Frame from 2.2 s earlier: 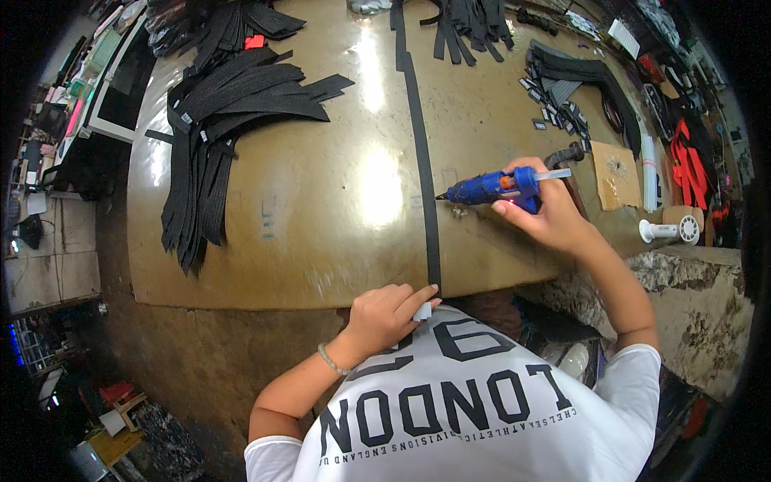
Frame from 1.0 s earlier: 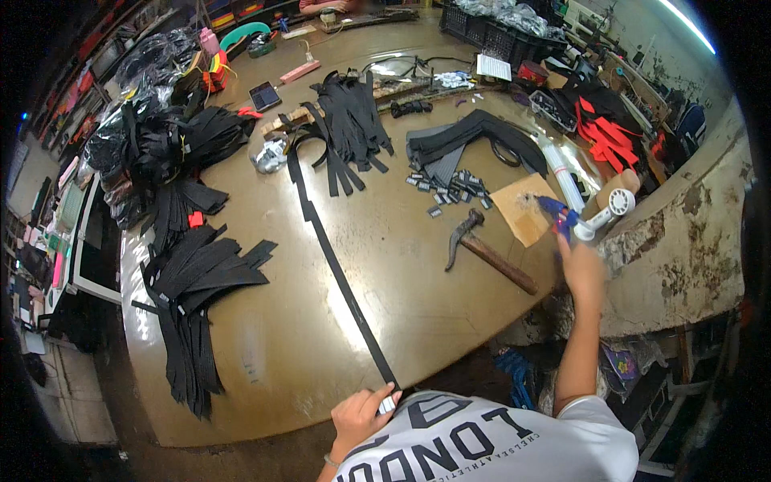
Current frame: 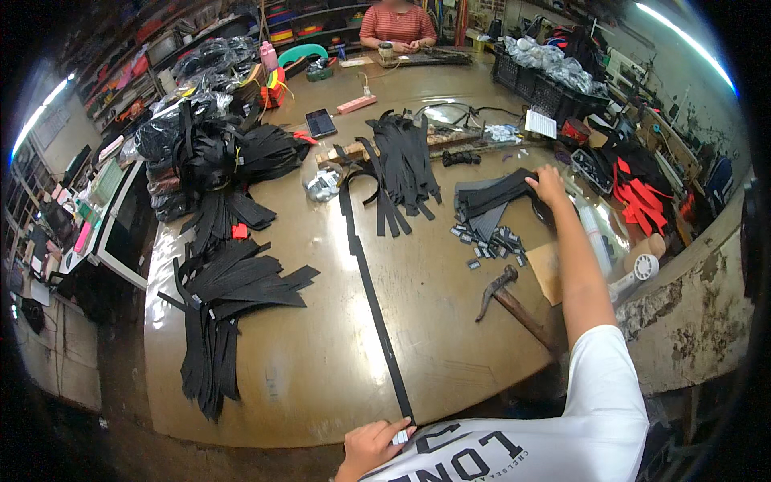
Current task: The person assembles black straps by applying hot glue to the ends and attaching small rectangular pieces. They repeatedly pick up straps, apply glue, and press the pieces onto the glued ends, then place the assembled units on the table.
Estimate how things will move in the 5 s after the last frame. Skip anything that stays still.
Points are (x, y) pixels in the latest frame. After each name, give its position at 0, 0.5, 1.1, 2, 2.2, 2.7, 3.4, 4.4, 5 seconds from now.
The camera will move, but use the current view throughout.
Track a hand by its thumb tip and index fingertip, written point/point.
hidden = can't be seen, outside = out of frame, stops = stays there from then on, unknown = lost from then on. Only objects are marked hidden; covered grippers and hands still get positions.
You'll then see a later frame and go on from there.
blue hot glue gun: (587, 278) (585, 278) (585, 278) (585, 278) (585, 278) (585, 278) (428, 327) (531, 273) (579, 280)
wide black V-shaped strap: (523, 180) (426, 227) (382, 355) (380, 353) (382, 352) (384, 365) stops
bunch of small white labels: (400, 436) (401, 435) (404, 437) (405, 439) (404, 435) (372, 375) stops
left hand: (412, 430)/(406, 421) (414, 430)/(408, 419) (414, 429)/(409, 417) (414, 430)/(409, 418) (410, 430)/(406, 418) (372, 379)/(380, 352) (382, 368)/(374, 353) (379, 370)/(374, 350) (378, 373)/(375, 352)
right hand: (527, 180)/(535, 173) (488, 191)/(479, 172) (400, 350)/(399, 337) (399, 354)/(390, 342) (402, 356)/(391, 342) (541, 312)/(555, 308) (430, 343)/(435, 311) (529, 291)/(535, 282) (483, 261)/(481, 256)

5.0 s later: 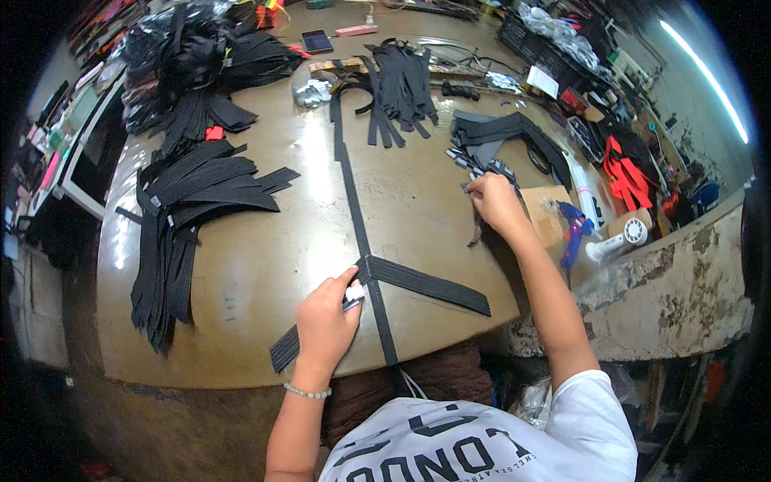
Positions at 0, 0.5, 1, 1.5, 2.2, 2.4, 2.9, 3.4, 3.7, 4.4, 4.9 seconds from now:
narrow black strap: (361, 236) (361, 236) (361, 236) (361, 236) (361, 236) (361, 236) (367, 262) (365, 256) (363, 246) (359, 231) (359, 231)
small black rectangular label: (466, 187) (455, 185) (413, 263) (379, 288) stops
bunch of small white labels: (353, 295) (357, 290) (357, 313) (358, 316) (376, 377) (366, 359) (358, 316) (349, 298) (353, 297) (364, 301) (364, 306)
left hand: (355, 297)/(355, 271) (359, 296)/(357, 270) (359, 316)/(358, 289) (360, 317)/(358, 291) (371, 379)/(376, 351) (378, 367)/(371, 341) (369, 318)/(361, 307) (372, 299)/(354, 290) (374, 297)/(356, 281) (375, 301)/(369, 275) (373, 305)/(370, 274)
right hand: (475, 191)/(473, 185) (463, 188)/(461, 182) (419, 262)/(416, 256) (387, 294)/(383, 281) (383, 293)/(380, 281) (384, 294)/(382, 277) (383, 294)/(380, 281) (383, 298)/(374, 272) (369, 261)/(366, 253) (397, 254)/(393, 240) (405, 320)/(387, 294)

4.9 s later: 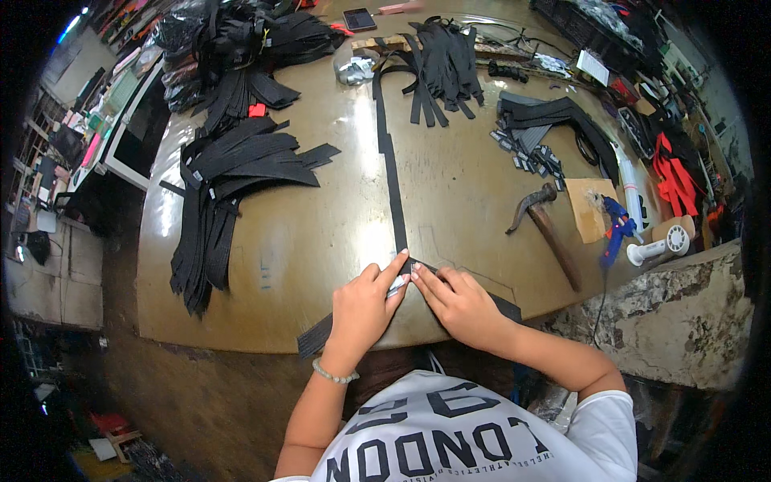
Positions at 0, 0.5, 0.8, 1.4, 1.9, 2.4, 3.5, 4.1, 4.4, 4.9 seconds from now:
blue hot glue gun: (619, 223) (619, 223) (619, 223) (619, 223) (619, 223) (619, 223) (619, 223) (619, 223) (618, 227) (528, 212)
narrow black strap: (396, 208) (396, 208) (396, 208) (396, 208) (408, 206) (472, 226) (407, 278) (414, 266) (420, 271) (420, 271)
wide black V-shaped strap: (406, 265) (406, 265) (406, 265) (406, 265) (416, 272) (399, 254) (406, 261) (417, 262) (420, 254) (420, 254)
wooden-handled hammer: (546, 229) (546, 229) (544, 214) (421, 274) (534, 211) (542, 218) stops
bunch of small white labels: (396, 284) (403, 278) (386, 288) (374, 294) (391, 295) (398, 305) (390, 267) (403, 272) (399, 271) (401, 281)
left hand: (405, 284)/(405, 253) (406, 283)/(406, 252) (390, 292)/(385, 262) (377, 298)/(371, 269) (395, 302)/(376, 293) (406, 289)/(410, 293) (391, 276)/(388, 253) (398, 278)/(411, 257) (397, 277)/(401, 252) (401, 285)/(407, 263)
right hand: (436, 302)/(420, 275) (448, 292)/(436, 266) (545, 226)/(556, 221) (425, 282)/(441, 286) (537, 231)/(540, 217) (395, 252)/(386, 249) (412, 270)/(401, 249) (430, 347)/(418, 328) (611, 243)/(626, 246) (532, 232)/(547, 202)

